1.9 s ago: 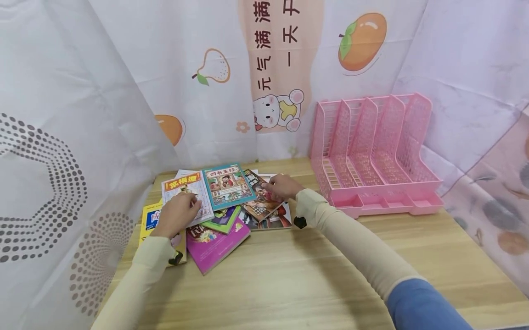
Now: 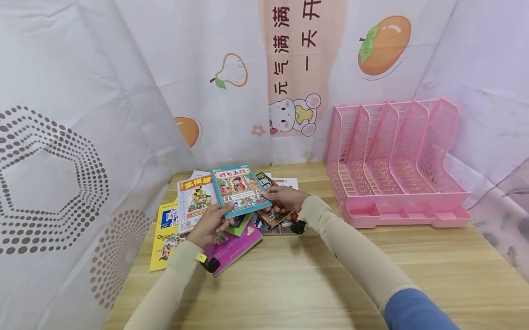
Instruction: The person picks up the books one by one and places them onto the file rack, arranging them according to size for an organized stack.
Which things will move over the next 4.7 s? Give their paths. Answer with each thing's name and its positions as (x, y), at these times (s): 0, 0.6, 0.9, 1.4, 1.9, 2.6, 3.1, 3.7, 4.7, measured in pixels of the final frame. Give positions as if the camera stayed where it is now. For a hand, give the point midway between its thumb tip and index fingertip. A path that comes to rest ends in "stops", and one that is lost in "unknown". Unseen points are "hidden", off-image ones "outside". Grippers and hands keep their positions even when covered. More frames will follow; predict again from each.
teal-bordered picture book: (241, 190) (235, 179) (243, 183) (258, 177) (293, 165) (335, 151) (367, 146) (389, 147) (467, 146)
left hand: (238, 207) (232, 201) (238, 208) (248, 215) (265, 212) (310, 215) (341, 210) (354, 200) (355, 202)
right hand: (268, 196) (268, 189) (257, 196) (278, 202) (308, 194) (341, 180) (368, 178) (388, 182) (457, 184)

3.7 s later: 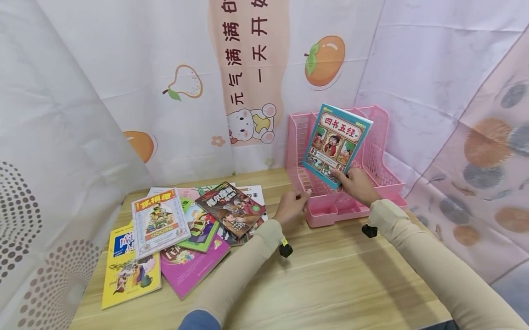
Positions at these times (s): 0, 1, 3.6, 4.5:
teal-bordered picture book: (337, 147) (397, 142) (378, 147) (380, 148)
left hand: (314, 199) (315, 201) (317, 200) (307, 186)
right hand: (341, 179) (394, 175) (390, 171) (383, 165)

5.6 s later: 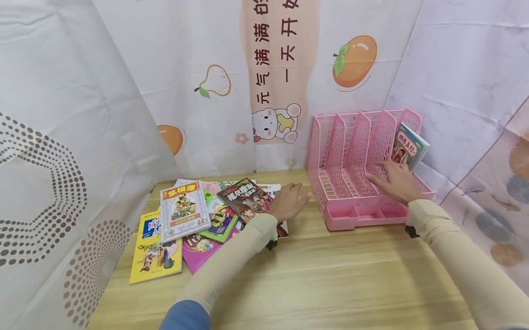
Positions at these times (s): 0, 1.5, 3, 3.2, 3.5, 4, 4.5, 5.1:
left hand: (312, 188) (283, 194) (257, 199) (254, 200) (249, 202) (240, 204) (211, 205) (178, 222)
right hand: (379, 169) (330, 174) (286, 185) (281, 188) (276, 190) (265, 196) (251, 201) (244, 208)

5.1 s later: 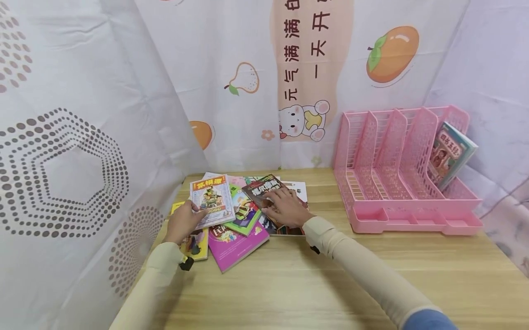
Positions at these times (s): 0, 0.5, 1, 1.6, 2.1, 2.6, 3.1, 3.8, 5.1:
white book with red and yellow title: (212, 202) (212, 201) (216, 201) (228, 188) (238, 187) (258, 176) (273, 167) (298, 160) (340, 152)
left hand: (205, 213) (198, 220) (206, 215) (215, 207) (230, 210) (231, 205) (249, 203) (266, 206) (297, 209)
right hand: (267, 204) (263, 207) (256, 211) (242, 214) (255, 213) (272, 202) (291, 194) (313, 188) (348, 177)

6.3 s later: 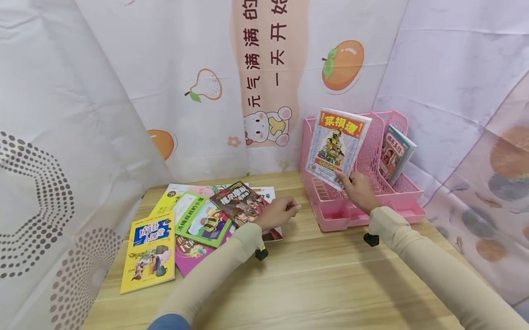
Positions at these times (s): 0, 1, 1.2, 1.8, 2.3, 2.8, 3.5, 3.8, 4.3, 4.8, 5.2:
white book with red and yellow title: (337, 148) (375, 147) (382, 147) (410, 144) (415, 149) (409, 151) (399, 153) (397, 157) (400, 150) (391, 157) (387, 161)
left hand: (304, 211) (324, 207) (326, 207) (326, 207) (327, 207) (327, 206) (327, 205) (327, 204) (328, 205) (327, 206) (324, 202)
right hand: (343, 174) (378, 177) (386, 178) (413, 175) (423, 181) (416, 178) (411, 175) (412, 174) (413, 173) (406, 176) (397, 163)

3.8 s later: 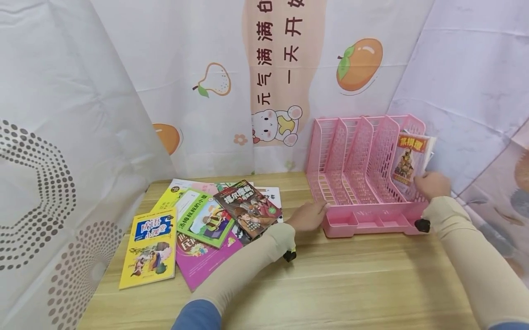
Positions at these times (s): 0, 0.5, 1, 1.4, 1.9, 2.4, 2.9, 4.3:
white book with red and yellow title: (411, 164) (415, 157) (404, 163) (400, 167) stops
left hand: (335, 209) (336, 211) (335, 211) (332, 207) (315, 194) (300, 194) (284, 195) (245, 199)
right hand: (426, 182) (428, 181) (419, 185) (411, 170) (383, 169) (367, 172) (349, 172) (299, 183)

